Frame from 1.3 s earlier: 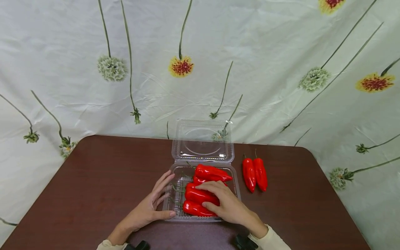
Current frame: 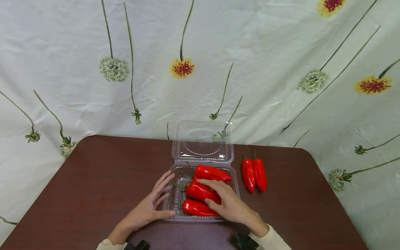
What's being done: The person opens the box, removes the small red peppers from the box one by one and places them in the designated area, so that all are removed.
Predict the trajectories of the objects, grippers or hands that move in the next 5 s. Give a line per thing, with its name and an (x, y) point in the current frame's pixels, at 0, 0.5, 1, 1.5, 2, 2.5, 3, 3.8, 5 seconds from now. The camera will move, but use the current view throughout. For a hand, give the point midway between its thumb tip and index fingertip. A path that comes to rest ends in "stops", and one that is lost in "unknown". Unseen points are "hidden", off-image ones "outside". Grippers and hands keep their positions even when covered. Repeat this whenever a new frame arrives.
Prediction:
small red pepper: (204, 192) (207, 188) (209, 186) (213, 182) (220, 177) (228, 172) (248, 166) (270, 165) (272, 174)
right hand: (193, 191) (196, 186) (196, 186) (198, 187) (206, 178) (215, 171) (236, 160) (258, 160) (261, 167)

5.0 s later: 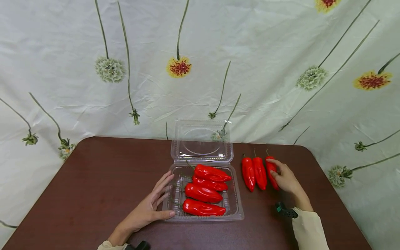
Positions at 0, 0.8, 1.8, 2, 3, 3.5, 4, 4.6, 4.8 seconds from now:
right hand: (260, 166) (262, 165) (263, 162) (261, 160) (216, 180) (196, 198) (190, 203) stops

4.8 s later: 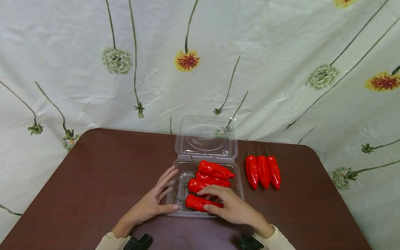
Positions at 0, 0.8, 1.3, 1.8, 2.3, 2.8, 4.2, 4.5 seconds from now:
small red pepper: (204, 204) (204, 204) (205, 201) (213, 187) (222, 178) (241, 174) (284, 165) (286, 166)
right hand: (193, 201) (193, 202) (194, 197) (202, 183) (210, 177) (228, 172) (274, 158) (277, 159)

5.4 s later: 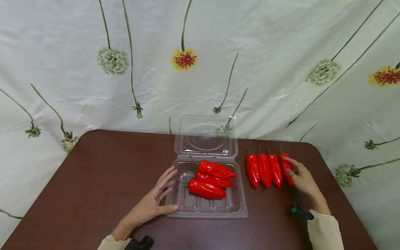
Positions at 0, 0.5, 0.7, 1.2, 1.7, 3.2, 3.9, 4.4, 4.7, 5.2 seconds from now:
right hand: (276, 164) (276, 163) (276, 162) (277, 163) (277, 162) (263, 159) (234, 168) (213, 179) (200, 185) (193, 191)

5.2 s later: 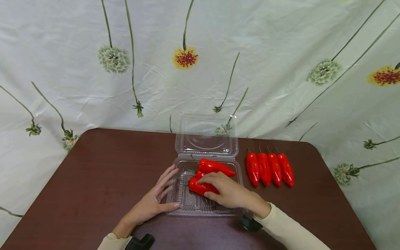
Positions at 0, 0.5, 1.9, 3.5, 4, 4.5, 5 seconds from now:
small red pepper: (206, 188) (203, 194) (206, 187) (247, 194) (261, 205) (263, 214) (263, 214)
right hand: (194, 189) (194, 194) (195, 190) (233, 193) (247, 202) (249, 210) (249, 209)

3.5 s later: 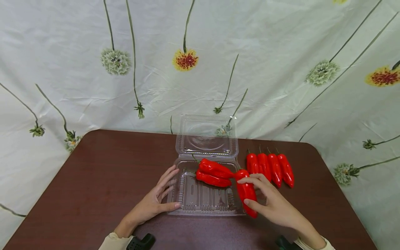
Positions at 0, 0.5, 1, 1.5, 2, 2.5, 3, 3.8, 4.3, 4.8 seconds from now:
small red pepper: (247, 193) (261, 205) (263, 213) stops
right hand: (233, 192) (247, 202) (249, 210) (250, 209) (248, 207) (251, 198) (246, 189) (217, 174) (203, 168) (203, 169)

